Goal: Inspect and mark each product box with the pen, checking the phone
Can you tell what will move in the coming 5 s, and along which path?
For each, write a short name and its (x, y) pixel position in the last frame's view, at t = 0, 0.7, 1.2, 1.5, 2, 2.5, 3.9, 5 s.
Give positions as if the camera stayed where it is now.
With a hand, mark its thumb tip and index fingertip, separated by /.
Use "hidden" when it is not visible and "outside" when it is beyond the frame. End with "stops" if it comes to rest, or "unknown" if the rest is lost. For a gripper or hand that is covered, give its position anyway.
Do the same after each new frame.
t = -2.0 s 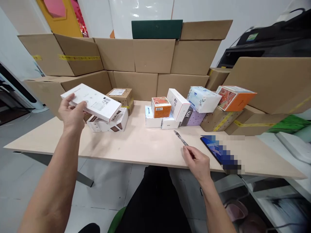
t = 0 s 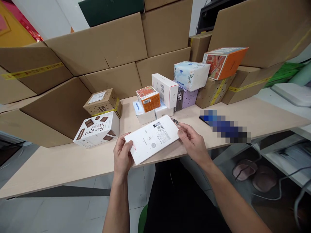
flat white product box: (153, 139) (162, 145) (166, 138) stops
black and clear pen: (175, 122) (175, 122) (175, 122) (175, 122) (175, 122) (182, 126) (194, 124) (186, 125)
left hand: (132, 141)/(130, 135) (156, 170)/(152, 154) (165, 159)/(158, 147) (155, 146)/(154, 146) (146, 138)/(145, 152) (147, 138)/(145, 152) (159, 145)/(160, 143) (158, 144)/(160, 143)
right hand: (179, 131)/(177, 124) (176, 135)/(171, 130) (179, 132)/(172, 130) (181, 132)/(174, 130) (184, 132)/(178, 131) (186, 131)/(190, 133) (178, 125)/(178, 130) (173, 128)/(174, 135)

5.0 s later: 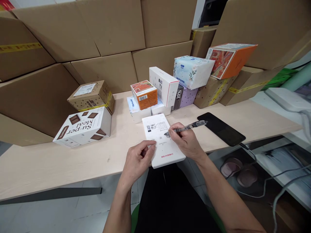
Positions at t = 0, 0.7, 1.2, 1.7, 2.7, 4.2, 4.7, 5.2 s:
black and clear pen: (187, 128) (201, 119) (178, 126) (179, 132) stops
black smartphone: (221, 129) (221, 129) (221, 129) (220, 126) (188, 142) (204, 129) (207, 126) (214, 132)
left hand: (154, 147)/(156, 145) (153, 147)/(156, 145) (154, 147)/(155, 145) (154, 147)/(155, 145) (154, 148)/(155, 145) (153, 147)/(155, 144) (152, 148)/(154, 145) (153, 168)/(161, 157)
right hand: (171, 130)/(172, 137) (185, 122)/(185, 124) (176, 132)/(183, 134) (209, 132)/(225, 116) (187, 155)/(198, 143) (203, 138)/(209, 122) (206, 134)/(211, 118) (199, 131)/(195, 129)

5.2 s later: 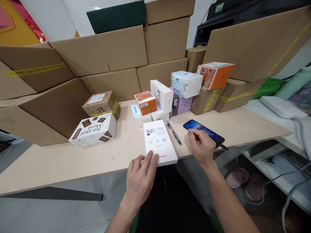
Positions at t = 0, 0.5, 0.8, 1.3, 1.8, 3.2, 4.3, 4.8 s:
flat white product box: (159, 142) (108, 136) (123, 121) (127, 113) stops
white Super Meal box: (94, 129) (94, 129) (94, 129) (94, 129) (93, 135) (148, 141) (145, 138) (145, 148)
left hand: (152, 165)/(159, 155) (111, 160)/(101, 159) (130, 132)/(122, 132) (124, 130)/(113, 123) (94, 139)/(93, 137) (128, 152)/(125, 141) (125, 154)/(125, 140) (125, 171)/(127, 149)
right hand: (191, 133)/(188, 131) (190, 135)/(188, 133) (189, 135)/(186, 134) (187, 136)/(185, 135) (187, 136)/(185, 135) (168, 146)/(166, 135) (170, 148)/(168, 134) (165, 166)/(169, 135)

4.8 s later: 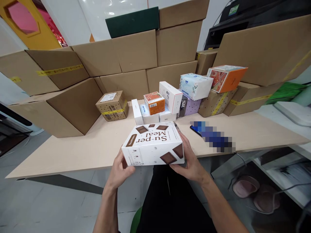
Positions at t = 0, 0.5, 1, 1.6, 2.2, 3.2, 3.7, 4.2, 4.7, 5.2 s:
black and clear pen: (181, 130) (181, 130) (181, 130) (180, 131) (184, 122) (185, 111) (179, 115) (178, 115) (178, 115) (188, 115)
left hand: (134, 163)/(135, 145) (127, 157)/(128, 142) (133, 142)/(136, 148) (131, 148)/(132, 142) (171, 151)/(166, 141) (179, 148)/(175, 138) stops

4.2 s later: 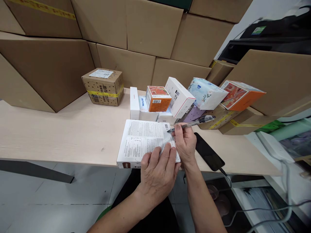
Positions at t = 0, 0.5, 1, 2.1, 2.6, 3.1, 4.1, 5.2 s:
black and clear pen: (191, 124) (191, 124) (202, 127) (175, 144) stops
black smartphone: (208, 151) (208, 151) (208, 151) (202, 146) (201, 148) (199, 156) (185, 156) (206, 148)
white Super Meal box: (147, 143) (148, 143) (148, 145) (149, 147) (149, 148) (150, 149) (147, 150) (118, 159)
left hand: (178, 161)/(175, 148) (178, 161)/(176, 148) (178, 161)/(175, 148) (173, 161)/(173, 150) (173, 161)/(173, 151) (172, 161)/(174, 151) (169, 163)/(171, 154) (114, 183)/(122, 173)
right hand: (177, 126)/(174, 128) (178, 125)/(174, 128) (188, 127)/(182, 128) (194, 147)/(203, 139) (200, 154)/(209, 142) (195, 170)/(210, 157) (181, 169)/(187, 159) (201, 152)/(207, 141)

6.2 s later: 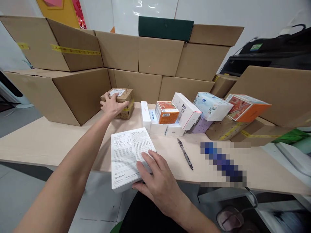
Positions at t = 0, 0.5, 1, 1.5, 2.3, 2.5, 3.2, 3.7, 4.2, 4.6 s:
black and clear pen: (185, 154) (185, 154) (185, 154) hidden hidden hidden hidden hidden hidden (243, 155)
white Super Meal box: (133, 158) (120, 135) (124, 129) (129, 123) stops
dotted brown carton with shipping label: (119, 103) (56, 82) (100, 159) (170, 155) (168, 168) (171, 160) (166, 169) (168, 155) (173, 156) (170, 153)
left hand: (129, 102)/(119, 94) (68, 125)/(11, 75) (77, 211)/(59, 157) (157, 185)/(158, 148) unknown
right hand: (133, 185)/(138, 165) (117, 149)/(119, 136) (146, 146)/(139, 144) (192, 161)/(187, 155) (220, 199)/(204, 174) (193, 184)/(195, 159) (198, 199)/(189, 165) (186, 178)/(187, 160) (192, 155)/(192, 157) (222, 151)/(224, 155)

